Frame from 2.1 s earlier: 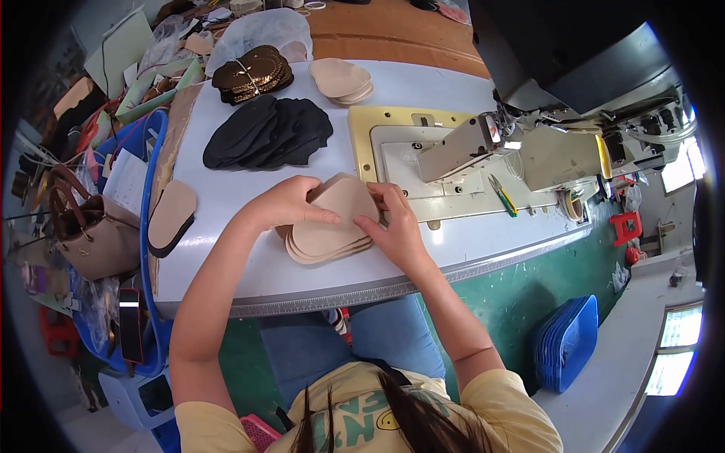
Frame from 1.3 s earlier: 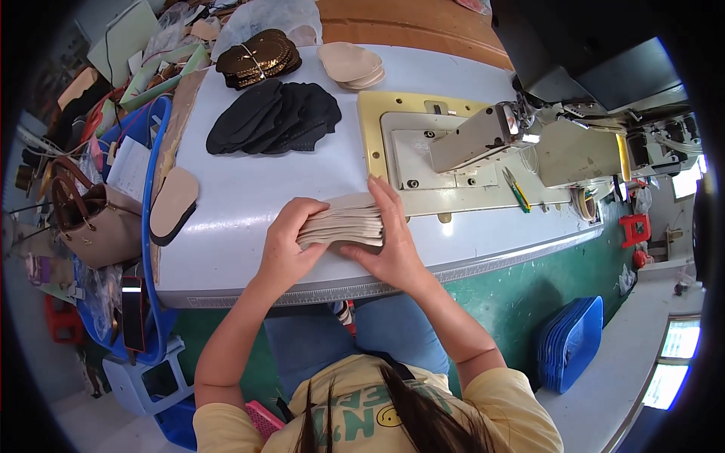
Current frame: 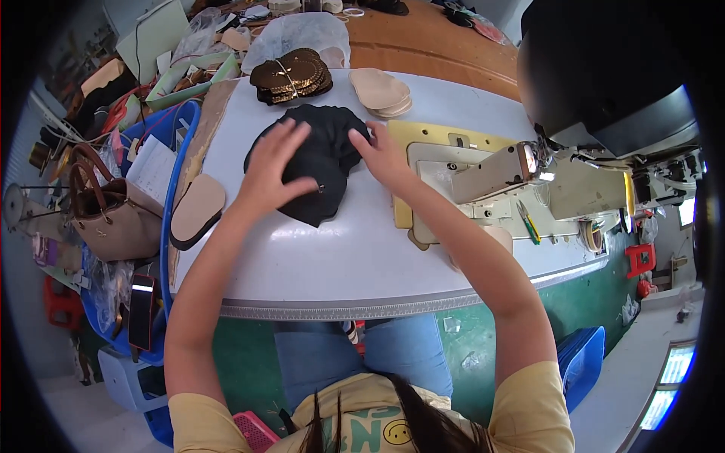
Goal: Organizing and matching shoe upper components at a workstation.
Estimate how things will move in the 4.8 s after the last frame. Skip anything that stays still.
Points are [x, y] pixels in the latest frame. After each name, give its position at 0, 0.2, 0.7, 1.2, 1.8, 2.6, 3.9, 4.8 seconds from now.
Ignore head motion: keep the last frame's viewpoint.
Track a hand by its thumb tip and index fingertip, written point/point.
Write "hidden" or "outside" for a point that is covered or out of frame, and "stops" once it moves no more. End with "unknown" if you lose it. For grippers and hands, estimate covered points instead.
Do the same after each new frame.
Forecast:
pile of black leather uppers: [314, 156] [304, 158] [334, 177] [325, 159] stops
black leather upper: hidden hidden hidden hidden [353, 224] [346, 266] [304, 269] [329, 247]
beige lining piece: hidden hidden hidden hidden [474, 252] [474, 319] [345, 272] [347, 270]
left hand: [304, 169]/[293, 121] [285, 134]/[269, 121] [342, 286]/[358, 234] [356, 215]/[354, 183] [345, 232]/[332, 176] [316, 263]/[318, 243] [330, 320]/[323, 293] [328, 277]/[312, 256]
right hand: [348, 133]/[365, 123] [338, 106]/[358, 109] [404, 222]/[407, 200] [492, 240]/[492, 223] [493, 242]/[499, 239] [479, 304]/[477, 298] [375, 269]/[376, 244] [497, 241]/[495, 226]

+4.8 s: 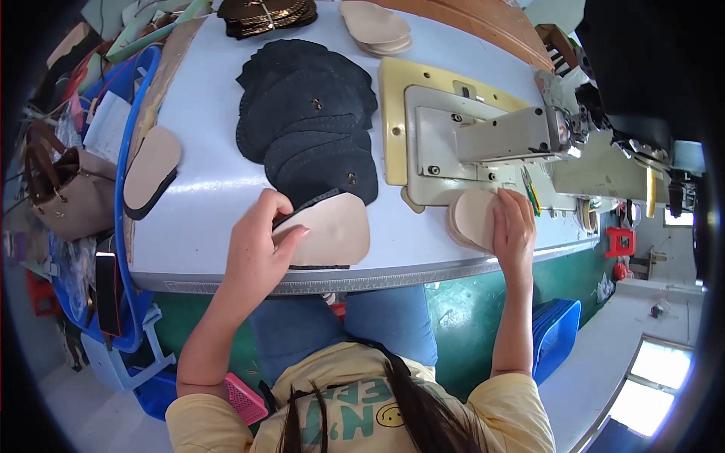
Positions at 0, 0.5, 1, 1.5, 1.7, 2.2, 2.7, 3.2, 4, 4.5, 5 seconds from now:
black leather upper: [308, 205] [176, 186] [161, 204] stops
beige lining piece: [328, 232] [162, 161] [155, 172] stops
black leather upper: [325, 177] [325, 177] [327, 217] [304, 224] [290, 239] [331, 262] [336, 262] [330, 260] [193, 237] stops
beige lining piece: hidden [481, 215] [458, 282] [364, 231] [350, 231] [345, 231] [336, 225] [335, 221] [186, 205] stops
black leather upper: hidden hidden hidden hidden hidden hidden hidden [320, 174] [327, 221] [334, 233] [309, 219]
beige lining piece: hidden hidden hidden hidden hidden hidden hidden hidden [480, 220] [458, 286] [357, 243]
left hand: [306, 240]/[286, 216] [170, 181]/[150, 154] [323, 260]/[328, 223] [308, 281]/[302, 254] [311, 284]/[304, 256] [309, 284]/[299, 263] [322, 267]/[310, 240] [323, 244]/[304, 193] [320, 281]/[321, 242] [317, 288]/[313, 259] [316, 292]/[310, 266]
right hand: [500, 208]/[500, 191] [502, 209]/[509, 210] [481, 300]/[484, 295] [396, 216]/[394, 205] [380, 213]/[379, 202] [373, 218]/[375, 204] [342, 296]/[344, 225] [496, 216]/[496, 193] [496, 214]/[505, 217] [480, 304]/[484, 297] [386, 226]/[384, 215]

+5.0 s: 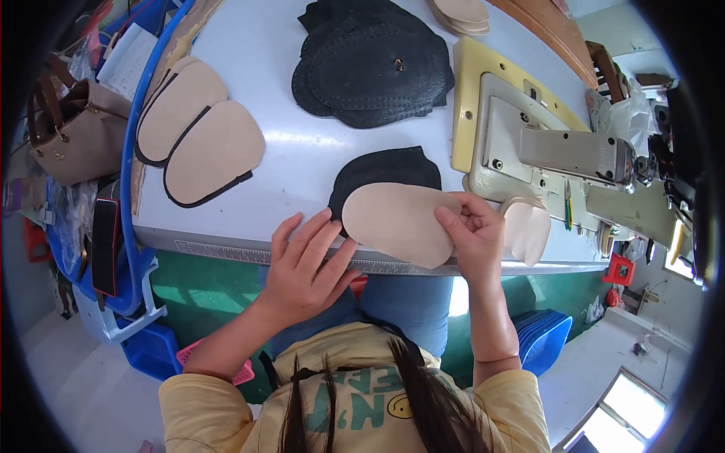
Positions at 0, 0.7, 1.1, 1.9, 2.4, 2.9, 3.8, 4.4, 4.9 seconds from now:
black leather upper: [353, 188] [377, 249] [398, 253] [227, 184] [217, 187] stops
beige lining piece: [401, 223] [388, 214] [397, 211] [216, 144] stops
black leather upper: hidden hidden [398, 159] [398, 159] [389, 187] [385, 188] [378, 189] stops
left hand: [348, 269]/[351, 242] [351, 270]/[349, 244] [381, 246]/[384, 188] [189, 148]/[176, 112] [386, 243]/[397, 196] unknown
right hand: [437, 211]/[436, 199] [424, 209]/[438, 189] [444, 269]/[446, 250] [533, 218]/[539, 202] [528, 220]/[532, 204] [528, 219]/[531, 206] [531, 231]/[543, 210] [544, 214]/[550, 201] [534, 212]/[547, 203]

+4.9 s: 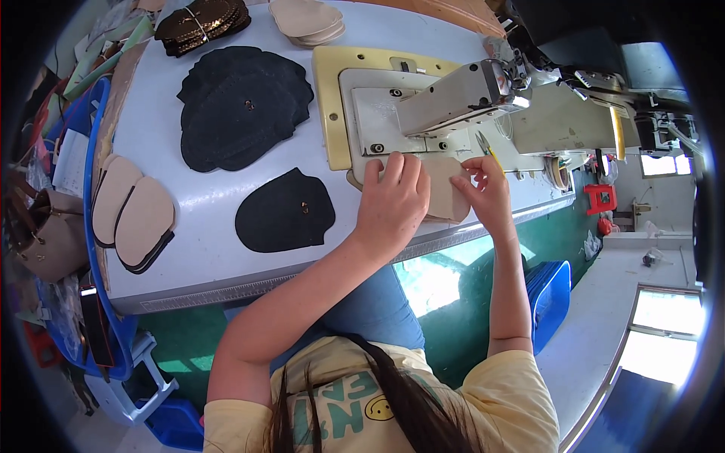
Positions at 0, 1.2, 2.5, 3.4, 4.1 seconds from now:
black leather upper: [284, 212] [288, 227] [251, 229] [243, 228] hidden
beige lining piece: [441, 186] [435, 241] [300, 231] [290, 227] [290, 227]
black leather upper: hidden hidden [233, 122] [240, 120] [289, 227]
left hand: [411, 188]/[414, 166] [285, 282]/[272, 256] [290, 290]/[268, 256] [266, 149]/[242, 87] [307, 271]/[308, 207]
right hand: [455, 177]/[466, 162] [433, 237]/[437, 227] [318, 232]/[326, 182] [451, 179]/[445, 158] [446, 184]/[458, 181]

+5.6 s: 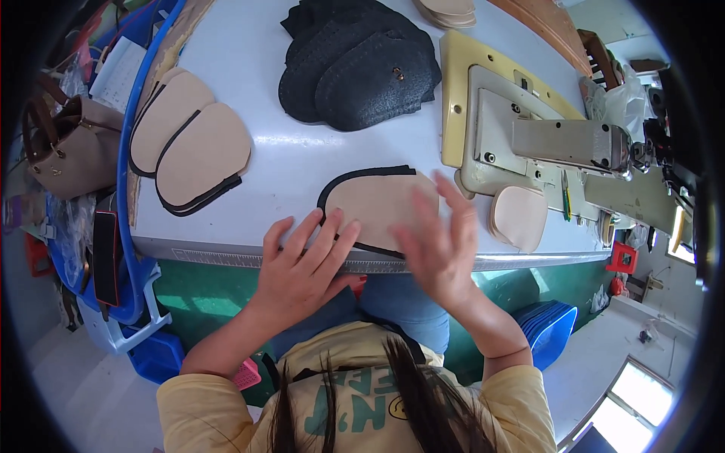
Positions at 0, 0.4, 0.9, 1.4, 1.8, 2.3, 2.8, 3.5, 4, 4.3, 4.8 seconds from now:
black leather upper: [331, 193] [378, 249] [378, 249] hidden hidden hidden hidden hidden hidden hidden hidden
beige lining piece: [379, 212] [432, 186] [432, 186] [432, 186] [432, 186] [432, 186] [432, 186] hidden hidden hidden hidden
black leather upper: [372, 83] [372, 83] [381, 94] [391, 213] [389, 215] [392, 214] [383, 215] [336, 205] [336, 201] [374, 251] [374, 251]
beige lining piece: hidden hidden [517, 214] [515, 212] [514, 209] [516, 217] [477, 248] [396, 220] [385, 214] stops
black leather upper: hidden hidden hidden hidden hidden hidden hidden [351, 97] [351, 97] [351, 97] [350, 80]
left hand: [345, 273]/[347, 231] [345, 209]/[344, 186] [384, 130]/[395, 71] [368, 238]/[408, 211] [380, 265]/[402, 213] [382, 259]/[400, 215] [350, 271]/[357, 248] [355, 272]/[357, 249] [350, 268]/[358, 240] [346, 251]/[352, 223] [351, 126]/[370, 74]
right hand: [396, 229]/[413, 185] [449, 271]/[458, 236] [526, 209]/[541, 194] [526, 210]/[539, 201] [531, 211]/[545, 213] [522, 249]/[533, 242] [507, 236]/[514, 225] unknown

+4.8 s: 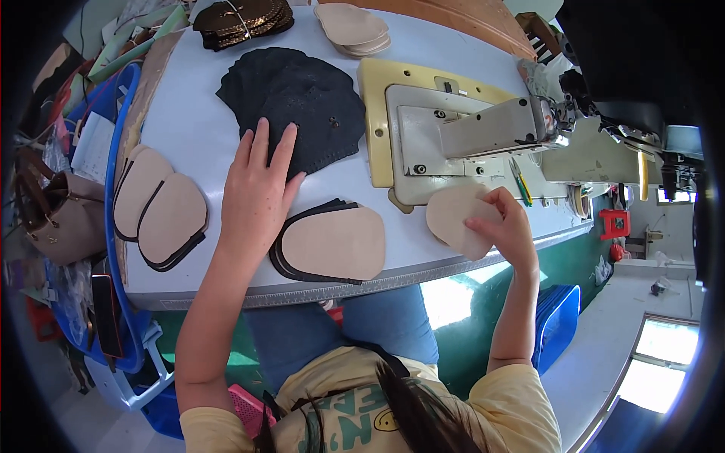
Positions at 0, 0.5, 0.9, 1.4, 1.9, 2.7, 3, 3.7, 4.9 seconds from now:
black leather upper: [278, 134] [343, 245] [302, 243] [300, 242] [343, 279] [181, 237] [170, 246] stops
beige lining piece: [463, 220] [449, 230] [357, 249] [348, 247] [344, 241] [171, 207] [158, 215] stops
black leather upper: hidden hidden [310, 135] [310, 135] [310, 135] [310, 135] [310, 135] [308, 160] [318, 237]
beige lining piece: hidden hidden hidden hidden hidden hidden [462, 209] [462, 213] [381, 259]
left hand: [289, 173]/[293, 125] [335, 285]/[344, 254] [326, 303]/[314, 273] [334, 306]/[316, 274] [341, 284]/[328, 232] [184, 254]/[154, 209] [253, 234]/[211, 163] [328, 211]/[332, 154] [309, 300]/[308, 275]
right hand: [468, 223]/[480, 205] [475, 220]/[473, 211] [395, 236]/[392, 223] [389, 234]/[387, 219] [354, 305]/[350, 251] [497, 244]/[498, 237] [481, 216]/[486, 192] [480, 201]/[482, 194] [408, 238]/[401, 224]

